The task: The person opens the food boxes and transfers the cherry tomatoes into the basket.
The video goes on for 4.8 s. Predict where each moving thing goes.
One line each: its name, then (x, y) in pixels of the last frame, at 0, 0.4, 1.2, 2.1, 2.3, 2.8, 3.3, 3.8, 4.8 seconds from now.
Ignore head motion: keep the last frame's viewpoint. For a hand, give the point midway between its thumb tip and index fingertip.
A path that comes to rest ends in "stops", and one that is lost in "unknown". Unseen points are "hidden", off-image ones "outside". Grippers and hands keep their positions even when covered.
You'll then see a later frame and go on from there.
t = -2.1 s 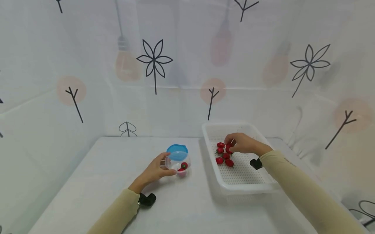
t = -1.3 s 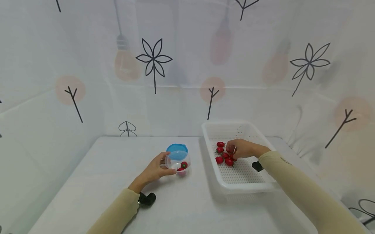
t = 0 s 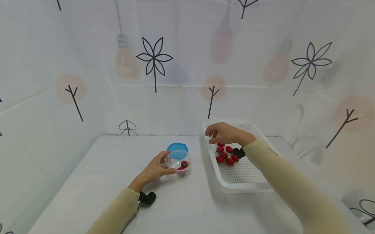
red cherry tomato: (185, 164) (185, 164) (185, 164) (178, 163) (177, 162) (177, 161) (177, 154) (193, 142) (223, 151)
right hand: (213, 141) (195, 143) (183, 161) (182, 167) (182, 167) (182, 167) (182, 157) (198, 144) (228, 152)

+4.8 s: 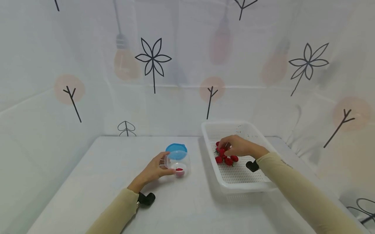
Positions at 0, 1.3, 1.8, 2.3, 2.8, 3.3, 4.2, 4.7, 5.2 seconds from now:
red cherry tomato: (222, 151) (223, 167) stops
red cherry tomato: (179, 172) (179, 172) (179, 172) (179, 172) (179, 172) (179, 172) (179, 172) (179, 167) (176, 163)
right hand: (227, 152) (228, 161) (220, 149) (201, 143) (187, 151) (181, 162) (181, 170) stops

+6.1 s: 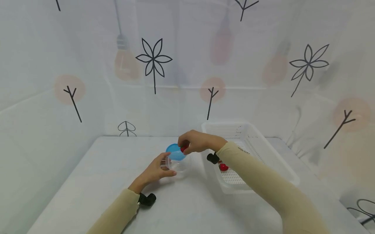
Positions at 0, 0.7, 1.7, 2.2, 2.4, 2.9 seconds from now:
red cherry tomato: (183, 150) (219, 148) (215, 151) stops
right hand: (187, 152) (223, 150) (218, 155) (218, 154) (218, 152) (217, 147)

